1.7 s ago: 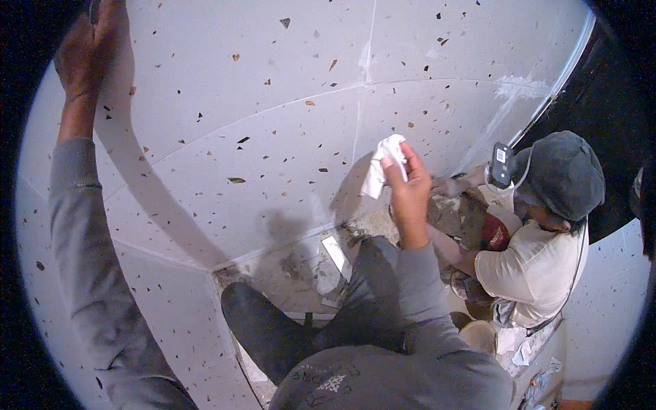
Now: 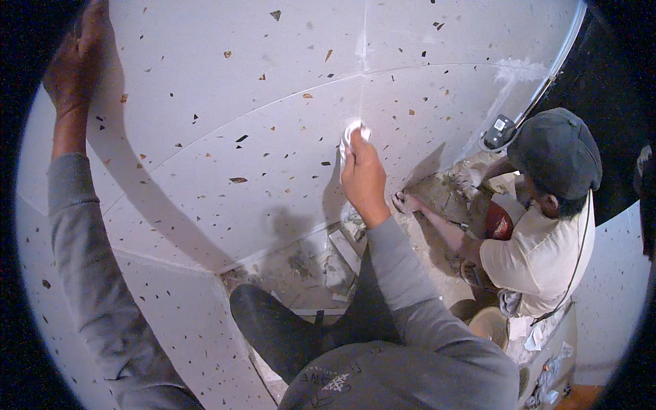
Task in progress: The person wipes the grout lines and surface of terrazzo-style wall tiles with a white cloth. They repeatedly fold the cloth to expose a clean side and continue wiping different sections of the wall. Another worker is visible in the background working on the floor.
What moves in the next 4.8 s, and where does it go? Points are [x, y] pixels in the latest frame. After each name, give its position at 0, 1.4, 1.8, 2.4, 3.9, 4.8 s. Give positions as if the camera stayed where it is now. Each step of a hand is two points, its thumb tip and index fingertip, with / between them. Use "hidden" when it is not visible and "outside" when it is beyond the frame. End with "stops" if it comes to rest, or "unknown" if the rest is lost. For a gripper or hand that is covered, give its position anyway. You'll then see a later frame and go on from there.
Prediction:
white cloth: [354, 138] [375, 87] [383, 90] [402, 115] [408, 99] [405, 89]
right hand: [348, 154]/[354, 132] [364, 107]/[370, 84] [376, 105]/[382, 82] [394, 120]/[419, 100] [414, 98]/[431, 80] [406, 105]/[403, 78]

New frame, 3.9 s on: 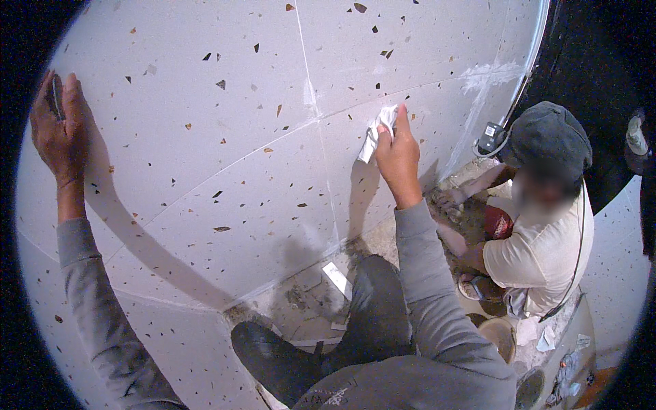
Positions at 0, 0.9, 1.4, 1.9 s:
white cloth: [378, 130] [373, 121] [368, 123] [366, 87]
right hand: [384, 128]/[399, 106] [375, 137]/[369, 110] [374, 135]/[369, 110] [360, 103]/[379, 77]

